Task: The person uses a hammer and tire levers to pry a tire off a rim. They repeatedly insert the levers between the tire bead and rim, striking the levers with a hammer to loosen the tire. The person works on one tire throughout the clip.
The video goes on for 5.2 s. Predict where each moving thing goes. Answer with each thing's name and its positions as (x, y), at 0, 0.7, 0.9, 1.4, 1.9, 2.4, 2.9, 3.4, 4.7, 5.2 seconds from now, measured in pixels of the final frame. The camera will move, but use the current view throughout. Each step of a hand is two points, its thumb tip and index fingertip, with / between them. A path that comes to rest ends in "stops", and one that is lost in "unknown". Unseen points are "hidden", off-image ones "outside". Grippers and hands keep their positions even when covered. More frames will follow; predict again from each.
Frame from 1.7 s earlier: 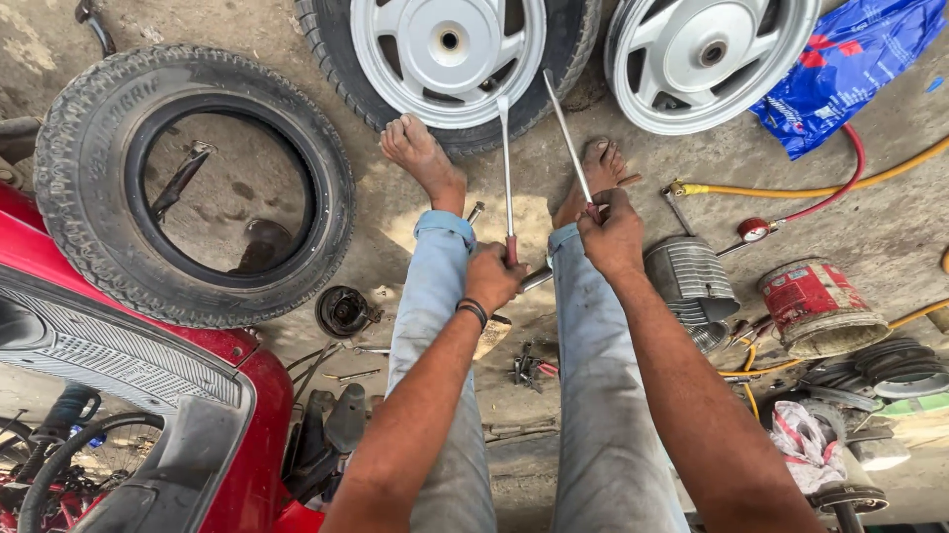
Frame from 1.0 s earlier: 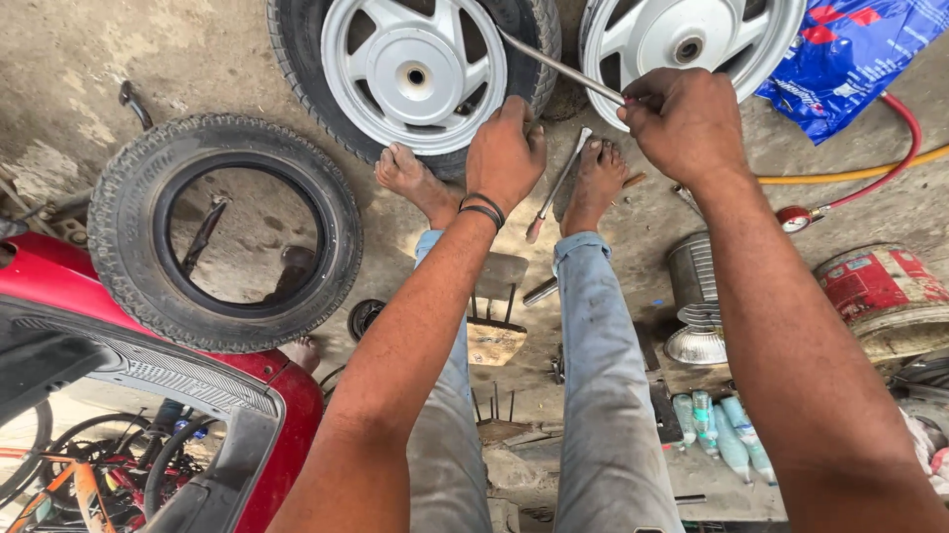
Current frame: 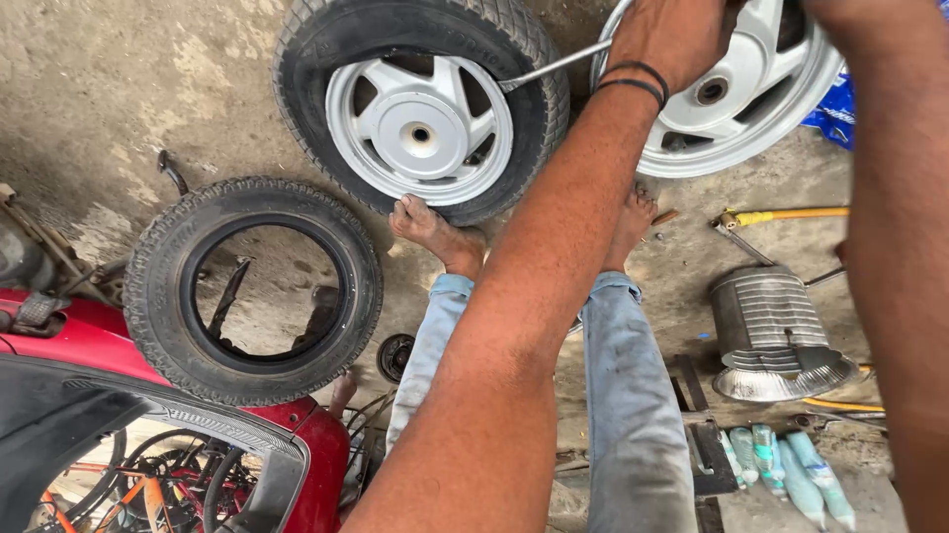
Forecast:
long tire lever with red handle: (608, 46) (604, 79) (605, 74) (563, 84) (568, 92) (539, 132) (494, 258) (491, 268) (552, 186) (578, 213)
black tire on silver rim: (420, 130) (420, 130) (420, 130) (420, 130) (420, 130) (420, 130) (392, 169) (396, 183) (422, 192) (436, 220)
right hand: (617, 97)/(625, 79) (594, 190)/(590, 178) (631, 145)/(627, 136) outside/(631, 14) (595, 100)/(589, 106) (557, 151)/(563, 137) (503, 322)/(512, 306) (488, 335)/(501, 315) (583, 217)/(589, 214) (617, 259)/(611, 252)

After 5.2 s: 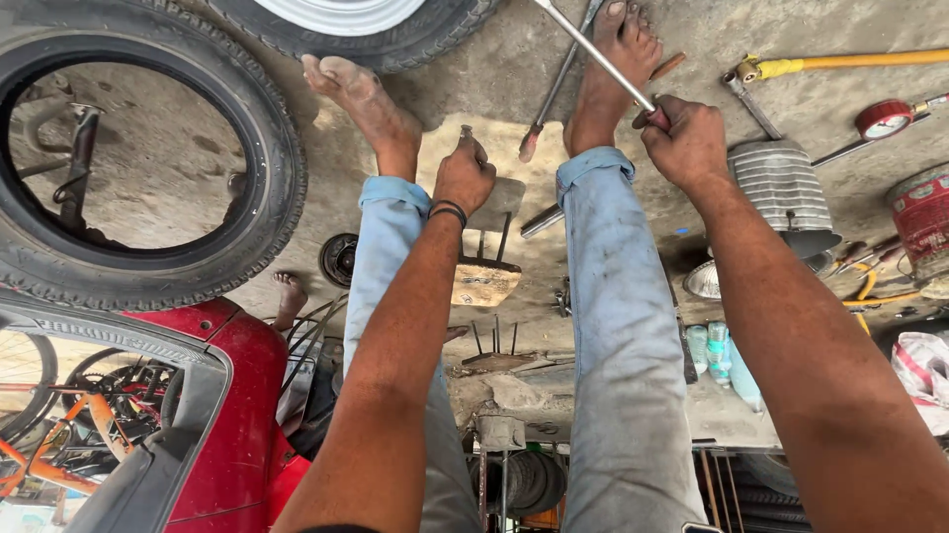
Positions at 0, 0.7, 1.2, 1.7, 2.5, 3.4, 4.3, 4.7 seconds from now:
long tire lever with red handle: (601, 59) (592, 65) (656, 125) (915, 94) outside hidden outside outside
left hand: (487, 165)/(482, 159) (570, 274)/(567, 259) outside unknown
right hand: (653, 128)/(645, 119) (593, 144)/(607, 144) (655, 199)/(666, 213) (789, 228)/(786, 217) outside unknown

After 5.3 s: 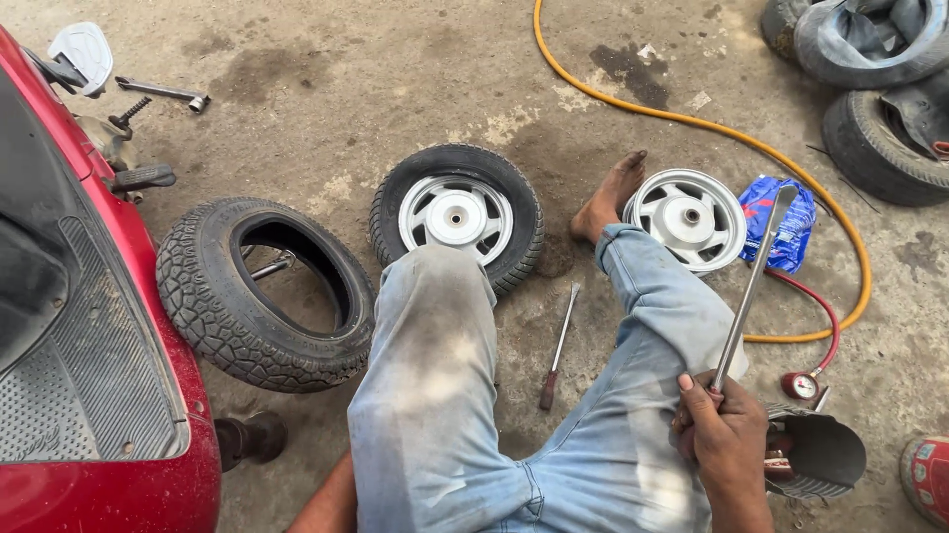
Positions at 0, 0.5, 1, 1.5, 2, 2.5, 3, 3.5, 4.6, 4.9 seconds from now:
long tire lever with red handle: (741, 318) (652, 353) (674, 322) (641, 344) (640, 350) (587, 327) (587, 318) (599, 356) (607, 360) (615, 361)
black tire on silver rim: (455, 218) (455, 218) (455, 218) (505, 242) (510, 257) (508, 269) (501, 266) (486, 295) (468, 313) (468, 313)
left hand: (373, 329)/(372, 331) (370, 313)/(379, 320) (395, 277)/(397, 278) (549, 320)/(540, 289) (554, 322)/(529, 296) (548, 329)/(525, 320) (552, 315)/(524, 316) (547, 333)/(520, 337) (653, 377)/(650, 374) (655, 383)/(654, 380)
right hand: (686, 381)/(684, 398) (654, 411)/(662, 407) (665, 391)/(668, 376) (638, 402)/(647, 380) (638, 408)/(646, 392) (606, 367)/(609, 354) (600, 341)/(602, 336) (626, 378)/(632, 365) (700, 327)/(682, 327) (672, 341)/(667, 347)

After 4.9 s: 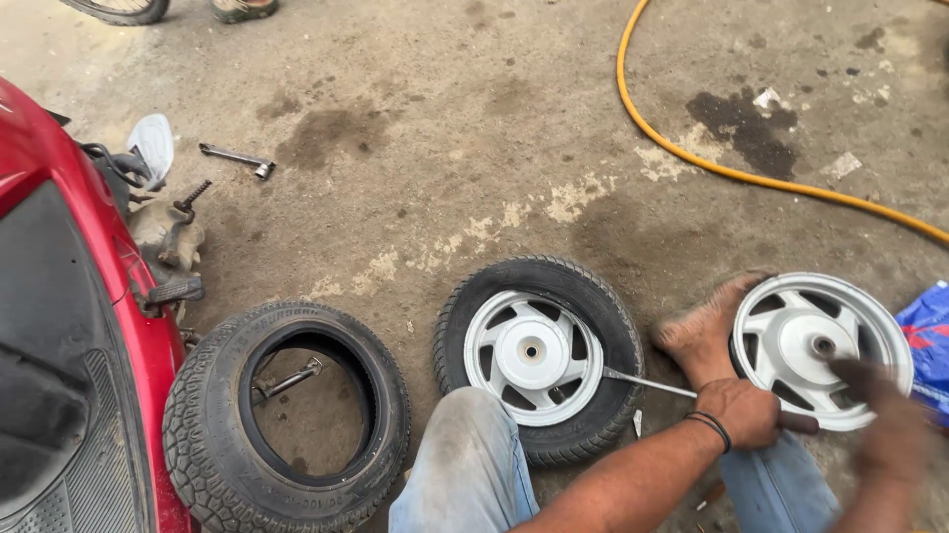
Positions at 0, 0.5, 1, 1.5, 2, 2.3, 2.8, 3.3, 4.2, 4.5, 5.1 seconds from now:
long tire lever with red handle: (704, 397) (689, 385) (682, 398) (660, 377) (543, 377) (625, 382) (655, 358) (660, 333) (646, 323) (628, 329) (544, 364)
left hand: (761, 429)/(758, 421) (757, 417)/(765, 418) (740, 426)/(735, 426) (713, 406)/(713, 399) (593, 403)/(597, 375) (666, 405)/(665, 396) (724, 389)/(713, 383) (710, 352)/(701, 342) (698, 340)/(685, 331) (657, 357)/(650, 343) (553, 364)/(551, 366)
right hand: (782, 376)/(773, 380) outside (850, 396)/(817, 384) (730, 357)/(720, 343) (517, 383)/(514, 364) (645, 380)/(646, 362) (738, 350)/(746, 351) (814, 311)/(797, 313) (694, 296)/(683, 291) (637, 323)/(638, 333) (455, 376)/(465, 367)

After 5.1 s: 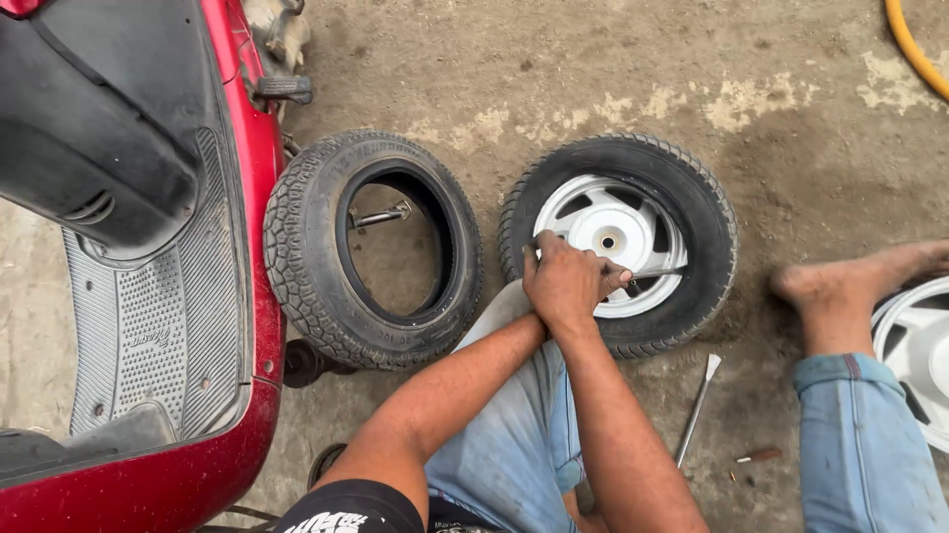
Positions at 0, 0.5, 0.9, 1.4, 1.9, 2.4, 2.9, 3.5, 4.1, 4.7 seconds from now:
long tire lever with red handle: (623, 272) (671, 269) (706, 290) (717, 304) (712, 329) (714, 317) (754, 349) (831, 338) (727, 277) (712, 286)
black tire on silver rim: (611, 243) (624, 185) (638, 194) (707, 193) (707, 193) (707, 193) (753, 262) (795, 294) (784, 235) (796, 251)
left hand: (630, 277)/(626, 278) (632, 277)/(640, 259) (634, 286)/(633, 273) (726, 289)/(719, 294) (726, 306)/(697, 291) (718, 289)/(718, 294) (663, 344)/(654, 292) (734, 363)/(682, 315) (711, 325)/(705, 287) (642, 269)/(642, 256)
right hand: (525, 252)/(539, 247) (636, 328)/(673, 318) (699, 349)/(709, 353) (735, 344)/(732, 346) (730, 352)/(737, 370) (709, 340)/(700, 345) (789, 358)/(751, 348) (876, 347)/(847, 366) (650, 279)/(663, 286) (644, 329)/(656, 324)

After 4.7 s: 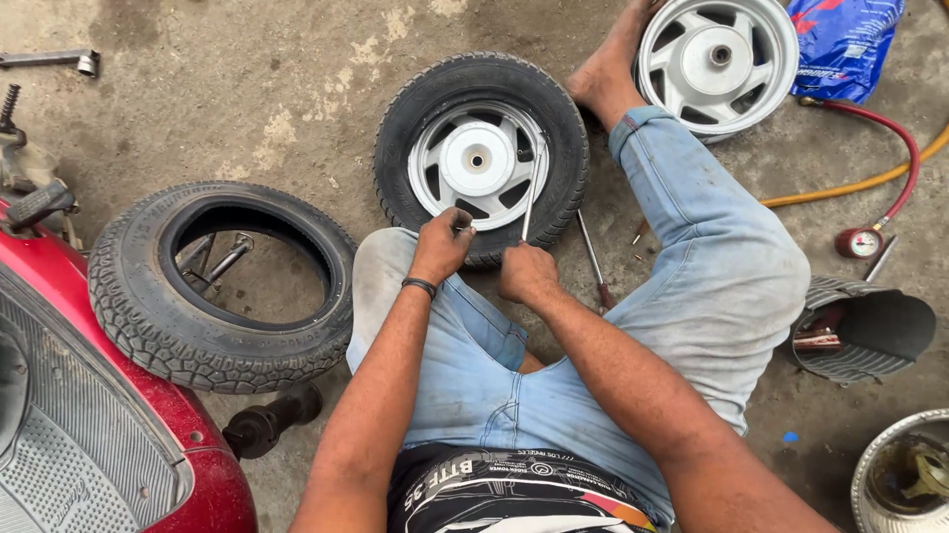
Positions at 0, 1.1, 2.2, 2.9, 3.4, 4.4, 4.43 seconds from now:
long tire lever with red handle: (529, 210) (578, 237) (565, 292) (557, 287) (522, 245) hidden hidden
black tire on silver rim: (477, 160) (453, 163) (453, 163) (453, 163) (453, 163) (540, 183) (546, 187)
left hand: (474, 233)/(468, 224) (575, 218)/(555, 207) (563, 272)/(570, 276) (549, 266)/(554, 267) (534, 246)/(546, 258) (459, 220)/(443, 213) (453, 220)/(433, 207)
right hand: (508, 276)/(516, 266) (601, 251)/(605, 255) (577, 321)/(582, 323) (554, 324)/(568, 313) (442, 235)/(463, 237) (536, 286)/(565, 259) (544, 292)/(574, 261)

